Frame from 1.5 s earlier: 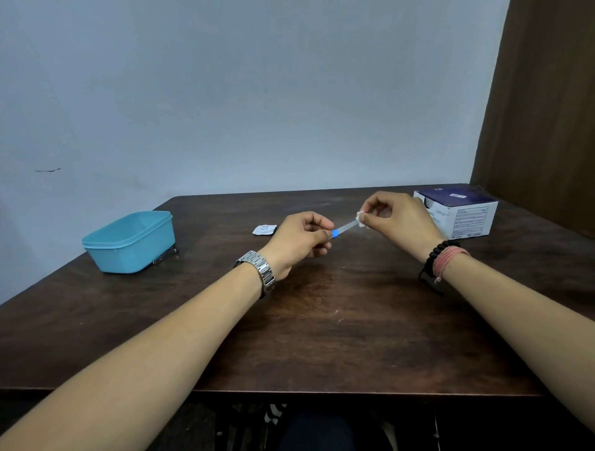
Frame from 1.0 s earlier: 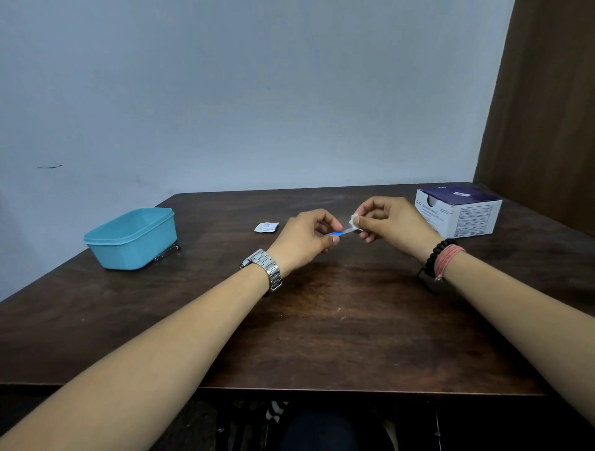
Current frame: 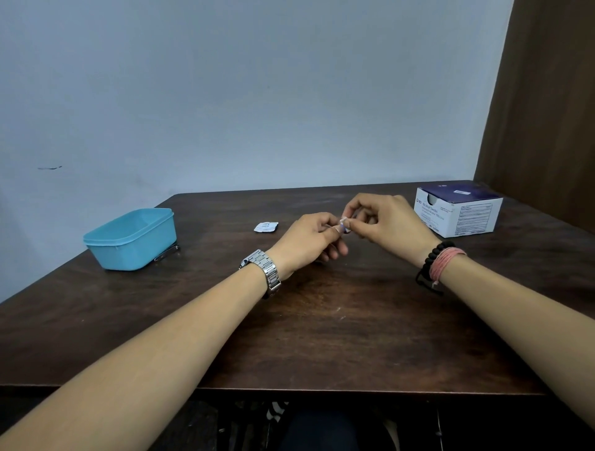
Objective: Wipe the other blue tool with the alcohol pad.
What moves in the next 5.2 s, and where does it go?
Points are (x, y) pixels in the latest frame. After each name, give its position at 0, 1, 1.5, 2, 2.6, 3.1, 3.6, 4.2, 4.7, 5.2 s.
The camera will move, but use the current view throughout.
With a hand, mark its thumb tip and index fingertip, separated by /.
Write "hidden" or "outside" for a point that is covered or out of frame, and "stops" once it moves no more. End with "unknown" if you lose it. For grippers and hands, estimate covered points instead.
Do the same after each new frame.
blue-handled nail file: (342, 228) (344, 226) (347, 224) (345, 225) (349, 225) (341, 226) (349, 225) (343, 226) (350, 222) (329, 214)
white alcohol pad: (345, 224) (348, 221) (358, 216) (354, 213) (361, 216) (345, 223) (358, 217) (345, 221) (375, 204) (351, 216)
left hand: (344, 223)/(347, 231) (342, 222)/(344, 231) (342, 223)/(346, 232) (339, 224)/(342, 232) (341, 224)/(345, 233) (339, 225)/(342, 233) (342, 225)/(346, 232) (340, 223)/(344, 231) (340, 223)/(345, 231) (335, 225)/(332, 217)
right hand: (345, 222)/(346, 222) (349, 219)/(351, 218) (357, 213)/(361, 215) (354, 210)/(357, 211) (360, 211)/(367, 215) (346, 221)/(351, 220) (357, 212)/(364, 215) (344, 219)/(350, 220) (376, 197)/(379, 202) (352, 212)/(355, 214)

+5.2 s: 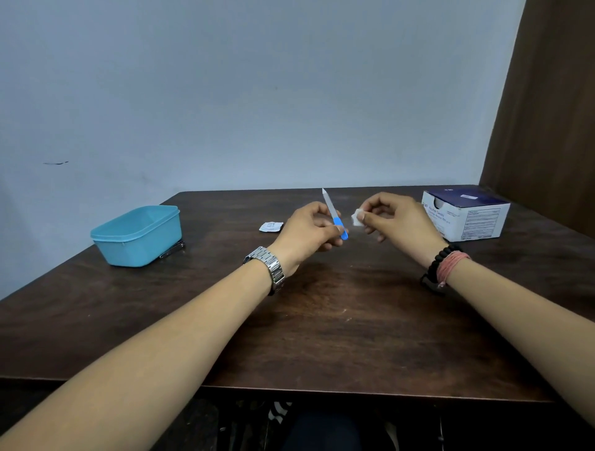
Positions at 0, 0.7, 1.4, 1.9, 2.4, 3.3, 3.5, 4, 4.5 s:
blue-handled nail file: (336, 215) (340, 218) (339, 220) (339, 220) (339, 221) (341, 220) stops
white alcohol pad: (357, 218) (348, 228) (348, 232) (347, 235) (348, 236) (356, 241) (350, 234) (349, 235) (354, 232)
right hand: (358, 214)/(361, 216) (348, 227)/(351, 223) (346, 229)/(346, 229) (344, 233)/(346, 230) (344, 233)/(346, 232) (343, 230)/(348, 232) (344, 239)/(345, 231) (342, 242)/(343, 231) (341, 237)/(349, 235)

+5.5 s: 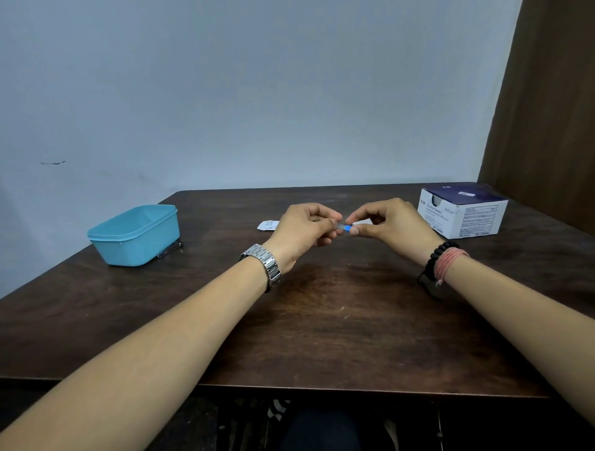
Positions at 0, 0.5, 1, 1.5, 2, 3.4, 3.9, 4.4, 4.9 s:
left hand: (333, 221)/(339, 220) (336, 221)/(344, 217) (334, 223)/(341, 221) (333, 222)/(340, 220) (331, 218)/(338, 217) (334, 219)/(342, 217) (339, 224)/(343, 220) (337, 215)/(335, 208) (335, 218)/(336, 212)
right hand: (348, 229)/(348, 225) (346, 226)/(349, 239) (348, 230)/(344, 240) (349, 225)/(343, 232) (349, 227)/(351, 231) (343, 225)/(344, 236) (341, 229)/(345, 243) (342, 222)/(343, 237) (344, 227)/(345, 242)

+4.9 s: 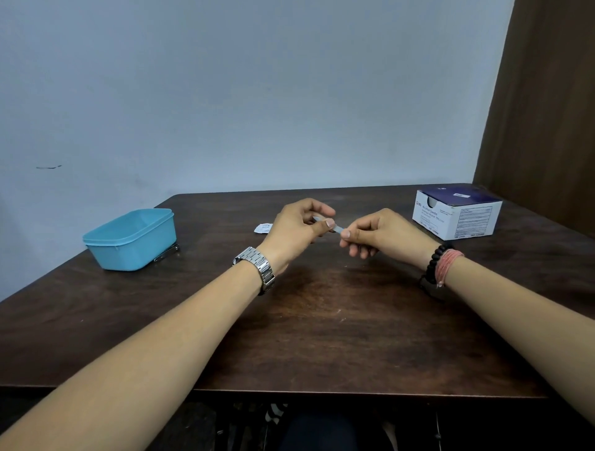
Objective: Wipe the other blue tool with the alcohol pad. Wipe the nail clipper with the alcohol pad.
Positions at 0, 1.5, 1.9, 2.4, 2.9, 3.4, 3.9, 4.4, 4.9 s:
blue-handled nail file: (337, 229) (336, 220) (334, 216) (315, 201) (344, 218) (348, 223) (345, 228) (267, 183) (130, 231)
white alcohol pad: hidden hidden hidden (344, 225) (344, 218) (363, 206) (350, 219) (367, 205) hidden
left hand: (331, 220)/(332, 215) (334, 210)/(328, 201) (328, 204)/(320, 194) (322, 201)/(324, 203) (341, 222)/(344, 222) (342, 228)/(344, 229) (340, 230)/(343, 231) (256, 195)/(259, 194) (131, 217)/(130, 215)
right hand: (340, 230)/(341, 245) (338, 223)/(336, 237) (340, 222)/(338, 235) (340, 223)/(334, 233) (342, 219)/(353, 219) (358, 204)/(373, 211) (346, 220)/(362, 223) (365, 202)/(360, 198) (349, 221)/(360, 223)

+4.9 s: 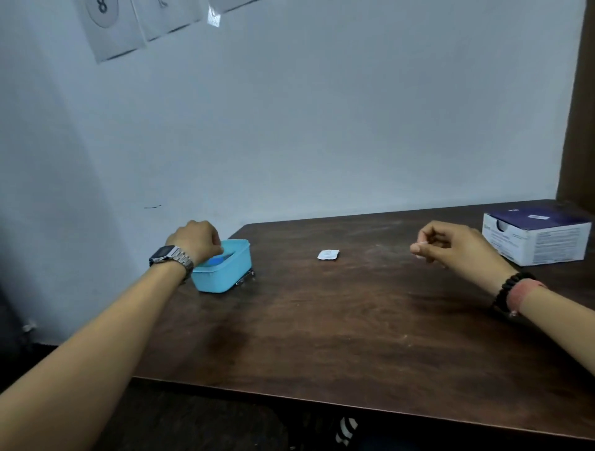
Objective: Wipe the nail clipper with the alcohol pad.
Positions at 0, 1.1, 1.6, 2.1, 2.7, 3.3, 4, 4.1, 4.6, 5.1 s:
white alcohol pad: hidden (416, 264) (404, 254) (404, 274) (406, 258) (396, 264) (397, 268) (397, 270) (398, 271) (401, 278)
metal nail clipper: (244, 277) (301, 261) (378, 252) (390, 256) (389, 247) (382, 243) (381, 250) (382, 251) (388, 250) (392, 256)
left hand: (219, 248)/(218, 246) (295, 258)/(298, 258) (380, 248)/(383, 244) (394, 256)/(394, 250) (384, 257)/(397, 235) (391, 244)/(395, 246) (391, 250)/(390, 251) (390, 251)/(389, 251) (395, 250)/(394, 252) (394, 242)/(391, 245)
right hand: (410, 248)/(421, 249) (402, 254)/(415, 259) (407, 251)/(408, 251) (395, 264)/(395, 268) (401, 249)/(392, 256) (399, 261)/(404, 256) (396, 264)/(397, 264) (396, 264)/(397, 267) (394, 263)/(395, 273) (393, 267)/(392, 277)

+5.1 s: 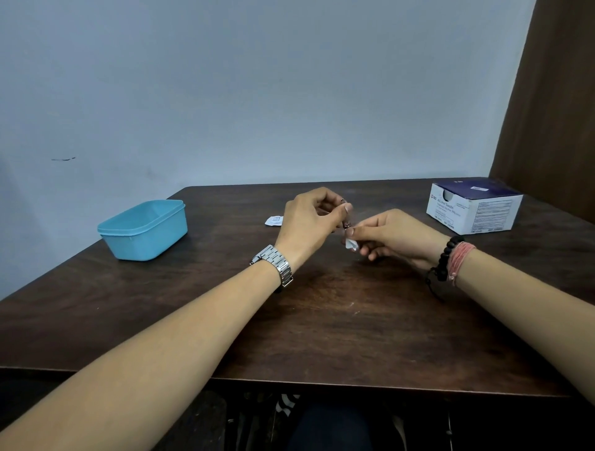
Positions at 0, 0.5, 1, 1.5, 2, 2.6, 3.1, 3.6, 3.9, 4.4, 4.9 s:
white alcohol pad: (351, 245) (353, 252) (353, 245) (353, 242) (355, 242) (358, 222) (358, 211) (353, 212) (353, 214) (362, 206) (360, 204)
metal nail clipper: (345, 220) (340, 225) (343, 216) (339, 210) (348, 212) (329, 206) (349, 217) (348, 217) (350, 220) (360, 215) (360, 211)
left hand: (348, 207)/(344, 209) (342, 199)/(340, 206) (331, 189)/(336, 207) (346, 215)/(349, 207) (352, 221)/(355, 215) (331, 204)/(336, 197) (348, 223)/(347, 214) (344, 220)/(343, 215) (347, 224)/(347, 216) (354, 230)/(358, 222) (360, 224)/(365, 218)
right hand: (345, 234)/(343, 244) (339, 241)/(343, 249) (344, 235)/(342, 245) (345, 232)/(342, 242) (346, 233)/(343, 242) (355, 219)/(348, 223) (359, 215)/(359, 209) (357, 215)/(359, 211) (354, 218)/(355, 215) (357, 212)/(354, 217) (357, 212)/(351, 213)

